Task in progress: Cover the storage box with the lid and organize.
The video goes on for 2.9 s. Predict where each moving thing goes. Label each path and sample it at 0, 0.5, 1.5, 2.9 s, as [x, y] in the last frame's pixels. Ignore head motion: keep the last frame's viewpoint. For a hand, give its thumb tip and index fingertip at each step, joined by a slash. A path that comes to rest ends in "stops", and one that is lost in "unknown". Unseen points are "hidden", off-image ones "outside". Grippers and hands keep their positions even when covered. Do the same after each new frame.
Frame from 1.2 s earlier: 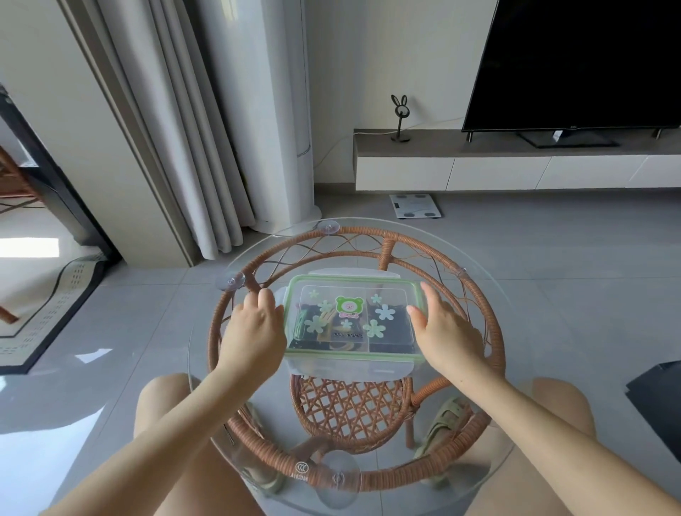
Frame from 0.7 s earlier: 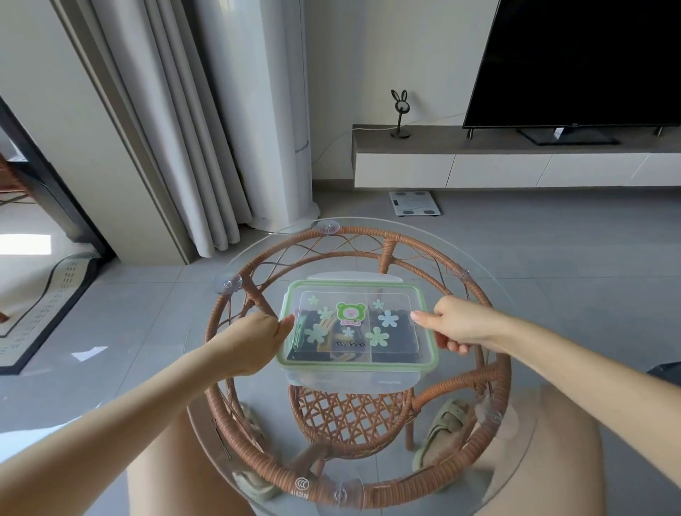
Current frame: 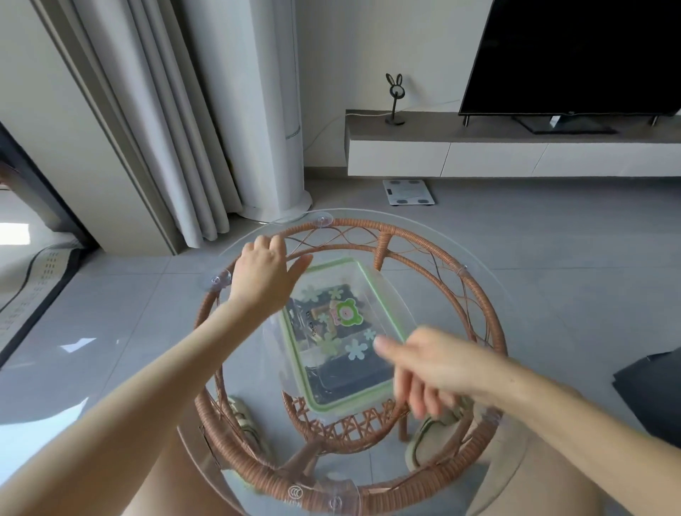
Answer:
clear storage box with green-rimmed lid: [340, 335] [342, 334] [291, 342] [320, 377]
left hand: [308, 255]/[279, 251] [300, 318]/[282, 365] [261, 380]/[263, 375] [286, 393]/[273, 390]
right hand: [372, 336]/[395, 394] [377, 307]/[401, 334] [327, 345]/[341, 380] [393, 312]/[391, 300]

